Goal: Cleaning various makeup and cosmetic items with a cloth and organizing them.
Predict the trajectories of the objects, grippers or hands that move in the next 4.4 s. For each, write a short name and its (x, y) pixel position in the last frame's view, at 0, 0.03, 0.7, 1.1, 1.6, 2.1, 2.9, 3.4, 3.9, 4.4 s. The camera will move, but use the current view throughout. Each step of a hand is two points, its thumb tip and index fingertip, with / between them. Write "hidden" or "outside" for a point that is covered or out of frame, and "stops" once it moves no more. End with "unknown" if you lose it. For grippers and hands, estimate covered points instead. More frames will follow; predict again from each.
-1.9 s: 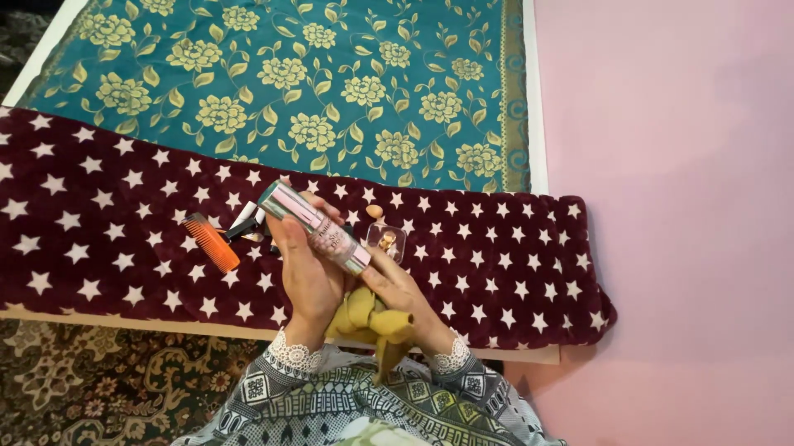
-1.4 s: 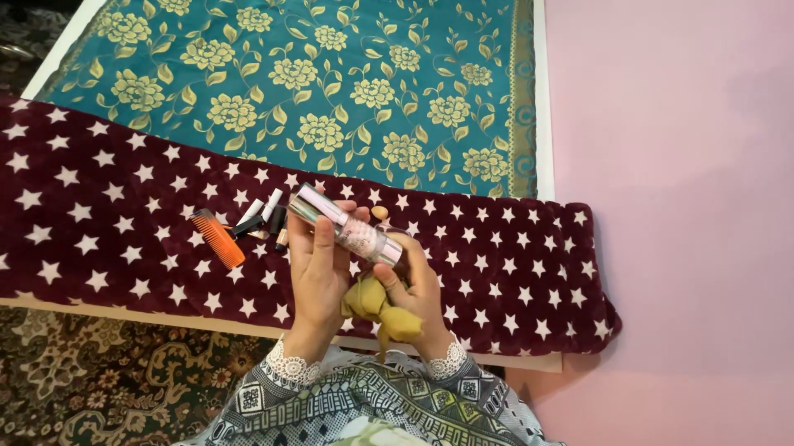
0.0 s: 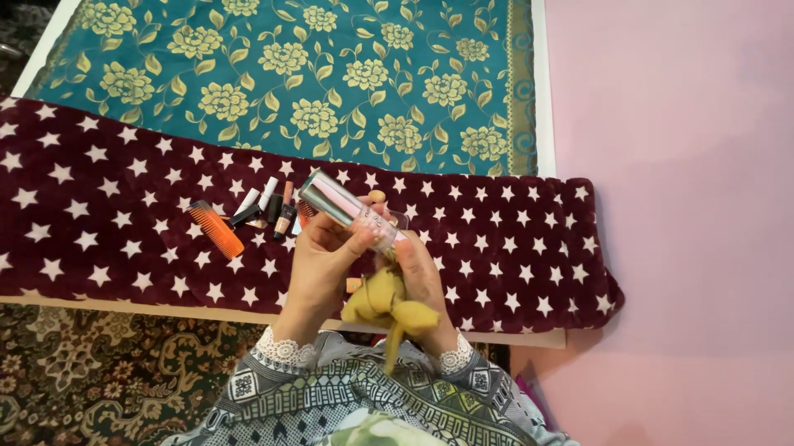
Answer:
olive-yellow cloth: (386, 307) (389, 310) (345, 269) (380, 311) (390, 304) (318, 251) (393, 338) (404, 322) (373, 318) (400, 291)
clear cosmetic bottle with silver cap: (352, 216) (352, 216) (334, 206) (322, 221) (325, 229) (326, 228) (327, 227) (337, 221) (328, 223) (327, 242)
left hand: (370, 231)/(369, 200) (368, 232)/(367, 201) (311, 210)/(349, 193) (291, 213)/(325, 184) (295, 219)/(334, 185) (317, 237)/(351, 214) (299, 223)/(324, 178) (334, 234)/(339, 188) (339, 237)/(329, 198) (366, 243)/(346, 218)
right hand: (407, 241)/(384, 238) (406, 241)/(382, 242) (389, 236)/(395, 211) (409, 260)/(401, 255) (423, 250)/(412, 246) (321, 232)/(308, 204) (367, 281)/(354, 263) (376, 250)/(347, 237) (373, 250)/(375, 227) (367, 269)/(375, 230)

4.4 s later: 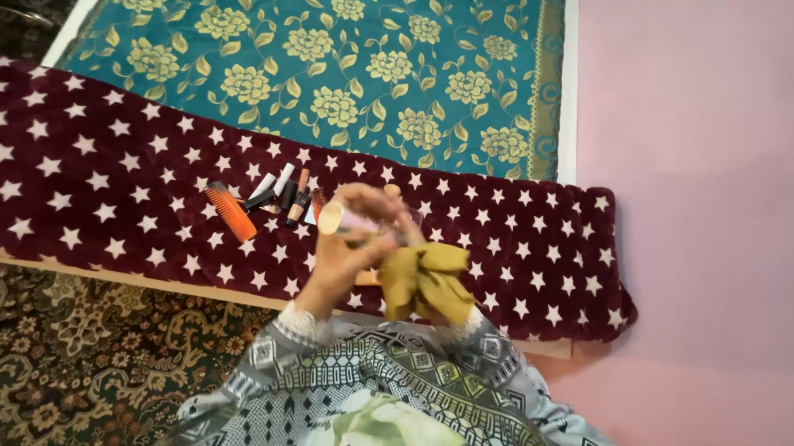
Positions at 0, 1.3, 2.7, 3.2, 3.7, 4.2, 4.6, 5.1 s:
olive-yellow cloth: (423, 281) (388, 313) (432, 270) (415, 266) (407, 265) (414, 269) (420, 283) (425, 296)
clear cosmetic bottle with silver cap: (356, 225) (339, 223) (428, 231) (416, 233) stops
peach-pink makeup tube: (303, 180) (303, 180) (303, 180) (303, 180) (303, 180) (303, 180) (303, 180) (327, 171)
left hand: (396, 230)/(379, 203) (325, 188)/(341, 203) (297, 220)/(303, 219) (302, 260)/(302, 258) (309, 261)/(305, 257) (313, 251)/(309, 246) (312, 223)/(304, 211) (329, 183)/(322, 174)
right hand: (392, 256)/(403, 219) (395, 235)/(396, 231) (440, 234)/(446, 224) (417, 236)/(426, 228) (414, 239)/(426, 234) (424, 241)/(434, 238) (447, 251)/(441, 255) (445, 281)/(436, 288)

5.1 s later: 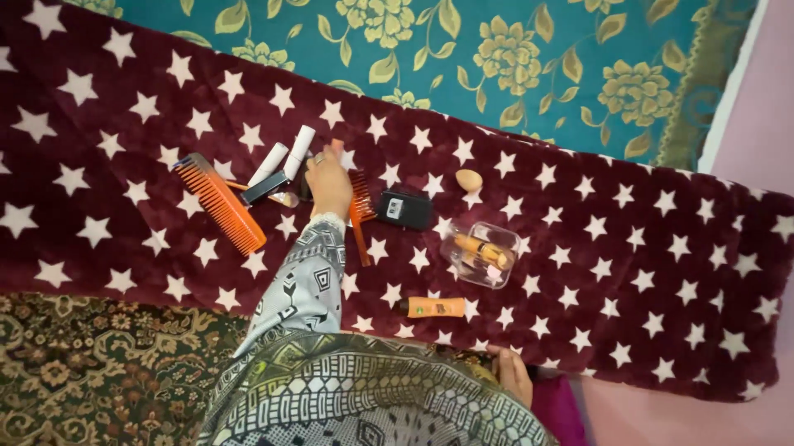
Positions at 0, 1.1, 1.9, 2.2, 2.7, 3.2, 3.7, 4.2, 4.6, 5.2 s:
olive-yellow cloth: (475, 364) outside outside outside outside outside outside outside outside outside
peach-pink makeup tube: (335, 149) hidden hidden hidden outside hidden hidden hidden outside outside
left hand: (339, 168)/(328, 151) (393, 416)/(411, 338) outside outside outside outside outside outside outside outside
right hand: (506, 350)/(490, 350) outside outside outside outside outside outside outside outside outside

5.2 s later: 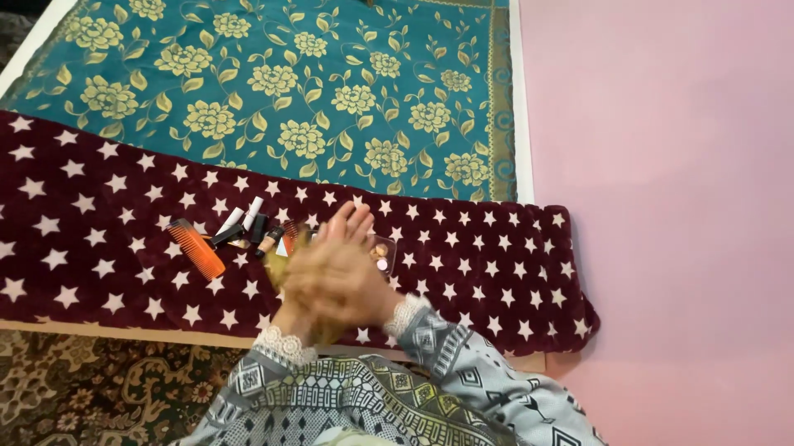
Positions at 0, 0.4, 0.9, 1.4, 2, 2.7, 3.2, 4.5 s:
olive-yellow cloth: (298, 279) (298, 283) (318, 268) (323, 258) (343, 313) (382, 273) (376, 268) (380, 264)
peach-pink makeup tube: (336, 228) (332, 222) (332, 221) (332, 221) (330, 263) (384, 249) (384, 252) (385, 246)
left hand: (315, 223)/(354, 207) (310, 223)/(347, 207) (334, 228)/(359, 217) (322, 227)/(353, 215) (313, 250)/(330, 238) (331, 304)/(340, 302) (332, 311)/(338, 310) (330, 310)/(337, 310)
right hand: (309, 280)/(297, 268) (302, 287)/(290, 276) (323, 254)/(310, 244) (329, 269)/(320, 258) (341, 276)/(350, 264) (388, 252)/(398, 246) (382, 251)/(389, 250) (386, 247)/(395, 243)

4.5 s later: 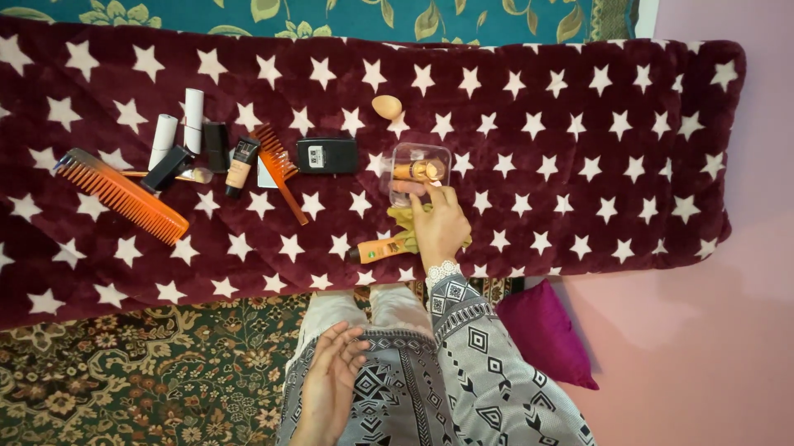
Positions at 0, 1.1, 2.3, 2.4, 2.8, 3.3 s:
olive-yellow cloth: (404, 229) (394, 246) outside outside outside outside
peach-pink makeup tube: (408, 187) (384, 172) hidden hidden hidden hidden
black rectangular lipstick case: (167, 170) (193, 163) (288, 264) (308, 259) (263, 317) (181, 424)
left hand: (335, 341)/(346, 323) (193, 168)/(166, 153) outside/(265, 322) outside/(275, 331) outside/(207, 420) outside
right hand: (412, 196)/(428, 186) (408, 211)/(417, 203) outside outside outside outside

